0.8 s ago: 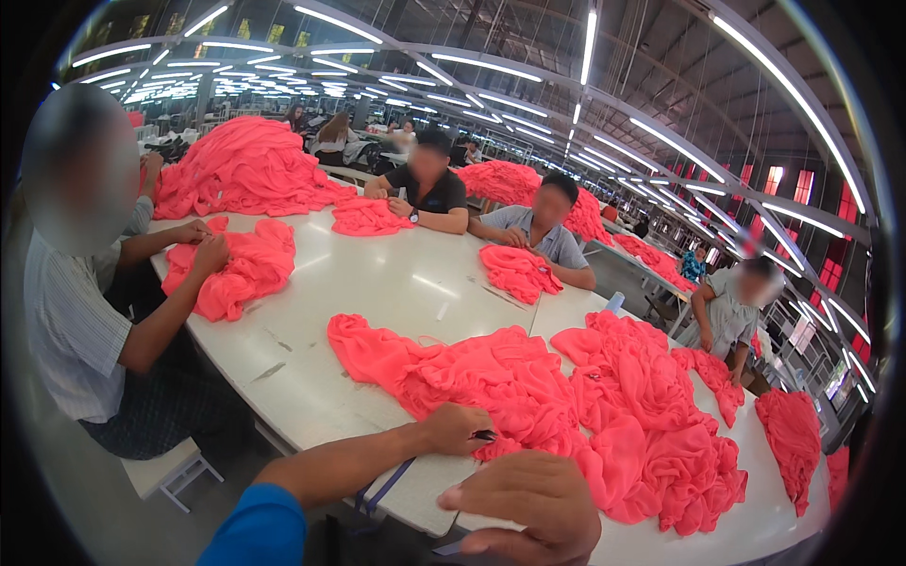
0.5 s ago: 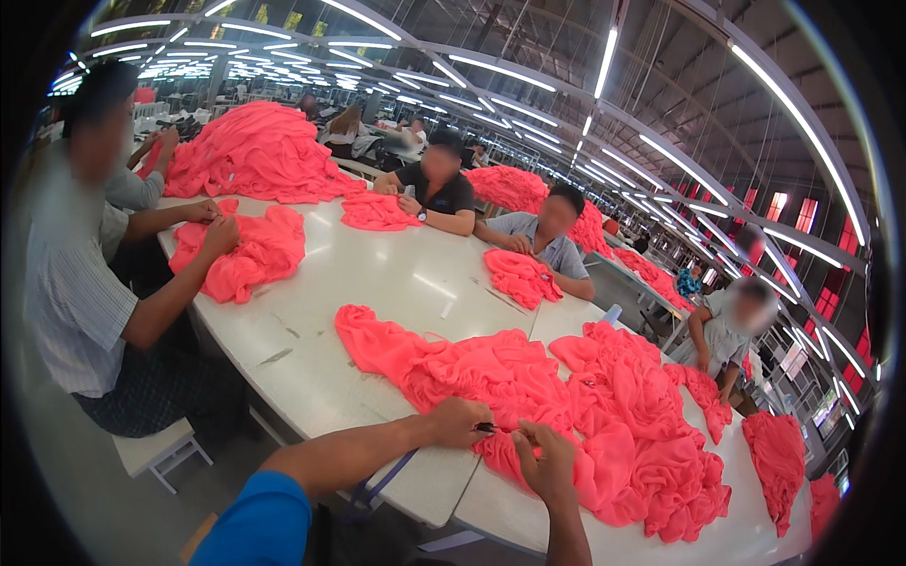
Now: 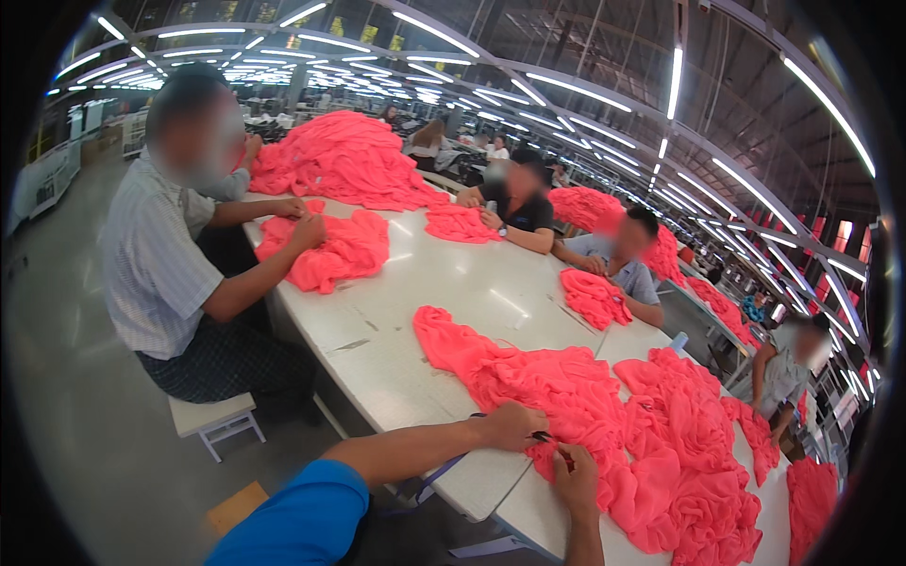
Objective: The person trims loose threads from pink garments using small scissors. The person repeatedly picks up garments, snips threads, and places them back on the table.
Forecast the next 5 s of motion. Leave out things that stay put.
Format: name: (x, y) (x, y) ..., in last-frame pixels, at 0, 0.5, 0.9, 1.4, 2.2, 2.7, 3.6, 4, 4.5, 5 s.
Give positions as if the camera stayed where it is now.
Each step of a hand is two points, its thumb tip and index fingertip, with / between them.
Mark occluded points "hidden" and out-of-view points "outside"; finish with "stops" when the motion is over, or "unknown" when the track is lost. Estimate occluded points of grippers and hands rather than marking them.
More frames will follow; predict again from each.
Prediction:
small black scissors: (539, 436) (538, 442) (527, 430) (519, 422) (525, 424) (524, 424) (532, 423) (527, 426) (529, 427) (512, 395)
left hand: (536, 441)/(540, 431) (532, 440)/(534, 434) (527, 431)/(532, 426) (524, 427)/(529, 424) (527, 426)/(529, 422) (527, 427)/(529, 423) (534, 428)/(535, 420) (529, 432)/(537, 427) (530, 431)/(540, 423) (516, 401)/(514, 392)
right hand: (557, 455)/(562, 447) outside outside outside outside outside (578, 444)/(581, 441) (587, 449)/(593, 445) (583, 457)/(614, 447) (595, 454)/(606, 436)

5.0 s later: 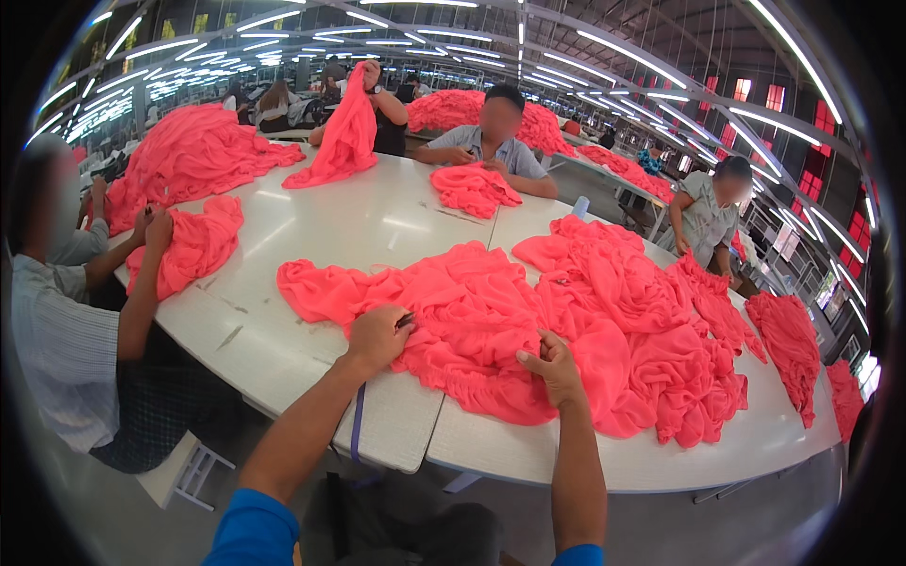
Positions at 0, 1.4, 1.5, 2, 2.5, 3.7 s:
small black scissors: (403, 321) (387, 312) (394, 311) (429, 360) (439, 376) (434, 382)
left hand: (410, 325)/(405, 317) (404, 302)/(399, 301) (405, 306)/(401, 304) (439, 360)/(438, 351) (439, 385)/(449, 366) (439, 394)/(442, 385)
right hand: (517, 354)/(524, 330) (549, 337)/(564, 322) (541, 341)/(561, 324) (540, 343)/(548, 325) (527, 352)/(536, 347) (562, 325)/(554, 339)

